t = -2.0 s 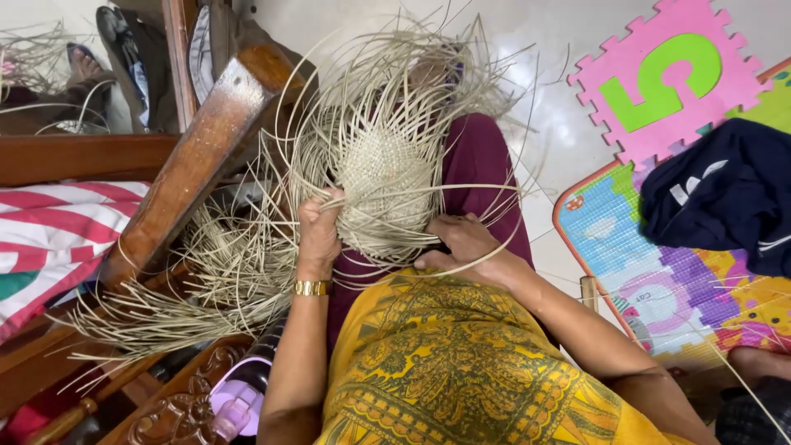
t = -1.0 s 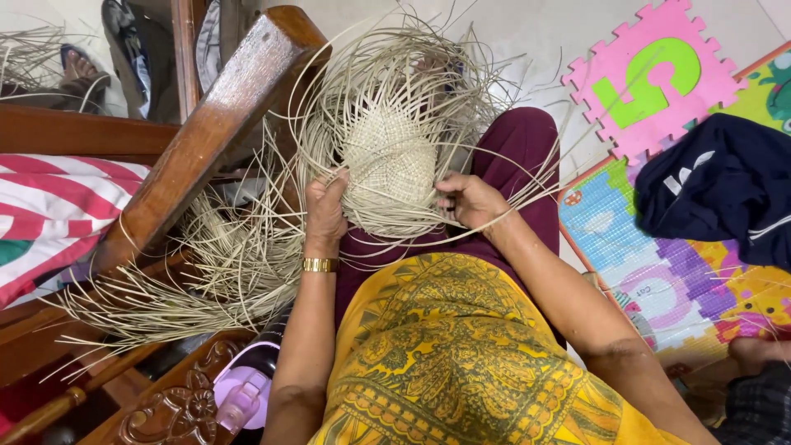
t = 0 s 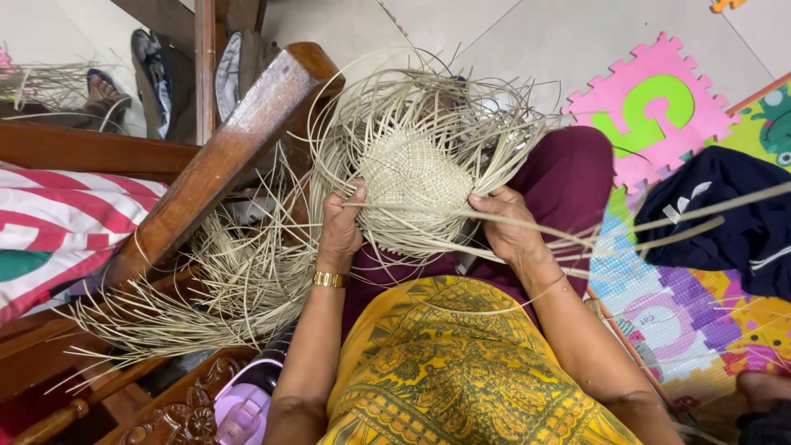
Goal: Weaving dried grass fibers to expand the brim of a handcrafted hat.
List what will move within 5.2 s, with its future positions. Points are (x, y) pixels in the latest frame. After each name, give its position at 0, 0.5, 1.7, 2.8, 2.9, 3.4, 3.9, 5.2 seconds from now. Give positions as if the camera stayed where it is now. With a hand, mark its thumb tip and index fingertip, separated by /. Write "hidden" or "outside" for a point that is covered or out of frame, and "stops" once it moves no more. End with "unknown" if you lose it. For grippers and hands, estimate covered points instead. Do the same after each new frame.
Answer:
partly woven grass hat: (412, 179) (426, 165) (455, 164) (448, 171) (449, 170) (442, 154) (433, 156) (530, 154)
left hand: (358, 188)/(359, 185) (400, 181)/(400, 179) (414, 144)/(412, 149) (440, 187)/(441, 201) (442, 186)/(444, 200) (446, 140)/(423, 152) (388, 8)/(394, 27) (359, 213)/(352, 177)
right hand: (473, 201)/(472, 186) (481, 173)/(509, 144) (458, 209)/(474, 206) (578, 271)/(582, 231) (529, 243)/(540, 198) (428, 195)/(448, 196) (432, 198)/(451, 194) (386, 175)/(385, 164)

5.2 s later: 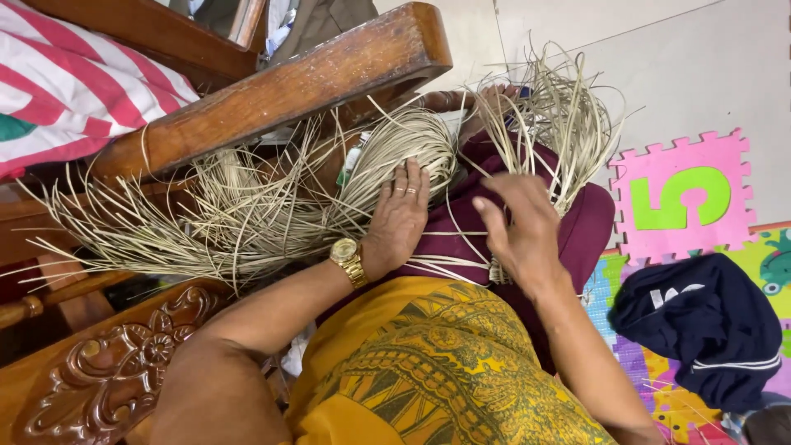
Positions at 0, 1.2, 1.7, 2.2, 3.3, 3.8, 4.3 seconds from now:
single long dried grass strand: hidden (659, 137) (758, 245) (630, 231) (585, 189) (641, 237) (642, 300)
left hand: (414, 208)/(423, 170) (423, 211)/(438, 160) (751, 255)/(755, 264) (554, 228)/(562, 236) (388, 112)/(398, 120) (589, 243)/(617, 255) (643, 313)/(661, 332)
right hand: (479, 195)/(483, 183) outside (772, 230)/(783, 242) outside (745, 289)/(740, 275) (736, 292)/outside (640, 286)/(635, 281)

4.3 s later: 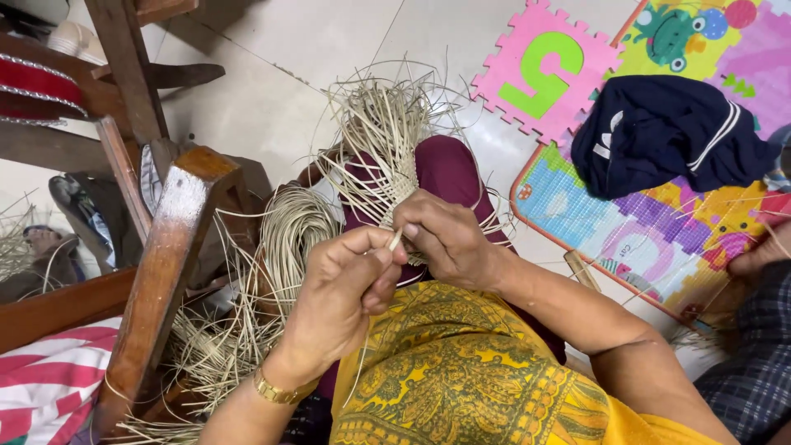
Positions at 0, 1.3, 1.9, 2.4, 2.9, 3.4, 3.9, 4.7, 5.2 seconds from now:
partly woven grass hat: (395, 177) (395, 177) (395, 177) (395, 177) (395, 177) (391, 196) (351, 182) (349, 187) (345, 186)
single long dried grass strand: (395, 240) (107, 304) (389, 167) (256, 218) (398, 201) (405, 210) hidden hidden hidden
left hand: (389, 255)/(402, 260) outside (312, 138)/(325, 136) (43, 293)/(49, 286) (359, 233)/(350, 228) (384, 203)/(382, 208) (348, 220)/(355, 220) (344, 225)/(353, 225) (343, 228)/(357, 232)
right hand: (405, 224)/(397, 224) (668, 71)/(655, 74) (425, 159)/(425, 178) (523, 135)/(515, 148) (450, 172)/(452, 166) (419, 217)/(419, 201) (398, 241)/(389, 241) (354, 216)/(340, 222) (348, 222)/(331, 207)

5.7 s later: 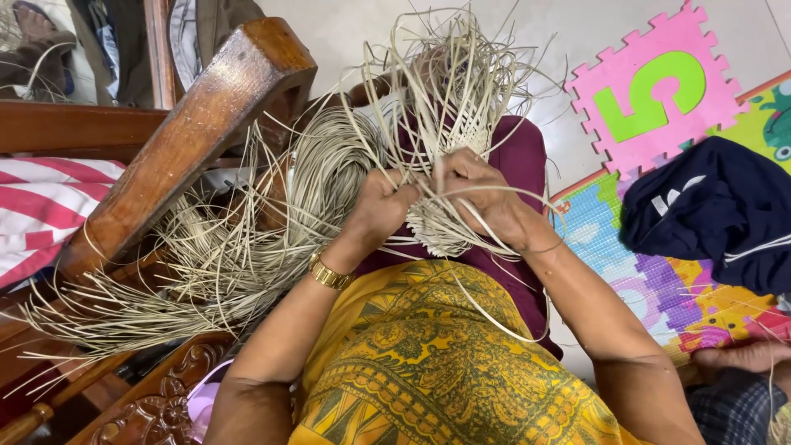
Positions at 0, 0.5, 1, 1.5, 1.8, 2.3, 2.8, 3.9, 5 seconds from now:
partly woven grass hat: (451, 148) (451, 152) (455, 163) (454, 171) (450, 171) (449, 171) (453, 175) (454, 166) (451, 166)
left hand: (412, 186)/(428, 198) (420, 189)/(430, 189) (415, 178)/(430, 177) (424, 172)/(426, 169) (421, 172)/(422, 170) (422, 174)/(425, 173) (431, 183)/(423, 188) (437, 185)/(429, 207) (422, 168)/(391, 192)
right hand: (437, 197)/(424, 195) (442, 175)/(440, 176) (441, 189)/(441, 167) (424, 279)/(436, 273) (444, 262)/(447, 223) (439, 268)/(440, 249) (450, 177)/(440, 159) (452, 218)/(435, 222) unknown

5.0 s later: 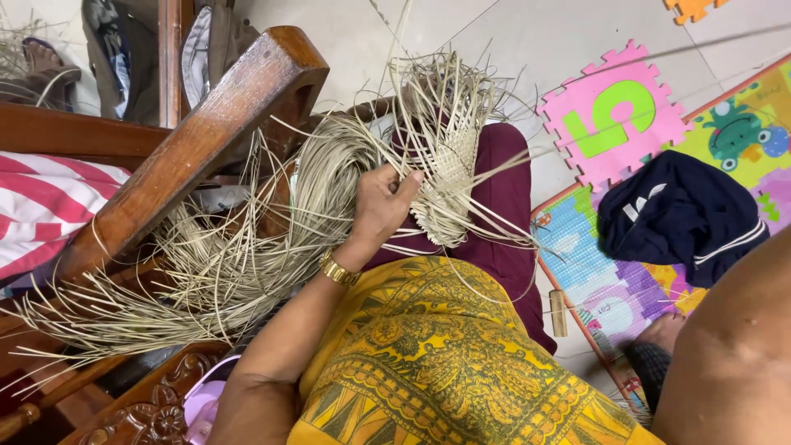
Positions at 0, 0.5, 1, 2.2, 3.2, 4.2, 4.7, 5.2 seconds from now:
partly woven grass hat: (445, 173) (423, 183) (423, 183) (450, 169) (459, 171) (453, 167) (455, 157) (458, 172)
single long dried grass strand: hidden (427, 181) (224, 199) hidden (354, 196) hidden hidden hidden
left hand: (418, 174)/(389, 196) (507, 238)/outside (0, 291)/outside (440, 178)/(434, 180) (465, 159)/(452, 153) (425, 186)/(425, 188) (432, 190)/(441, 194) (441, 202)/(454, 208)

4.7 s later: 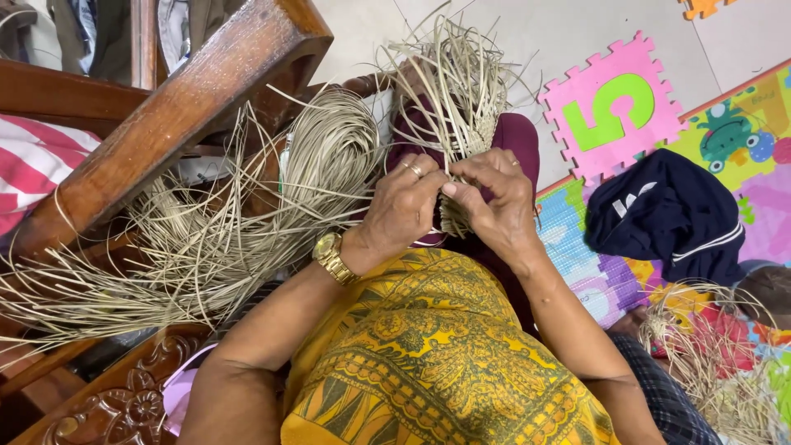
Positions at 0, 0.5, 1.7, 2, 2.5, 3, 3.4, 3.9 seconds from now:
partly woven grass hat: (467, 148) (469, 164) (472, 168) (473, 163) (490, 172) (483, 163) (468, 156) (478, 155)
left hand: (435, 181)/(444, 185) (444, 194)/(457, 202) (448, 190)/(449, 200) (450, 190)/(453, 204) (456, 193)/(453, 206) (447, 193)/(457, 204) (452, 168)/(465, 173) (452, 194)/(444, 206)
right hand: (446, 183)/(451, 176) (546, 158)/(544, 162) (511, 147)/(506, 156) (590, 133)/(510, 154) (550, 143)/(555, 120) (472, 188)/(465, 180) (462, 191)/(455, 183) (465, 176)/(465, 175)

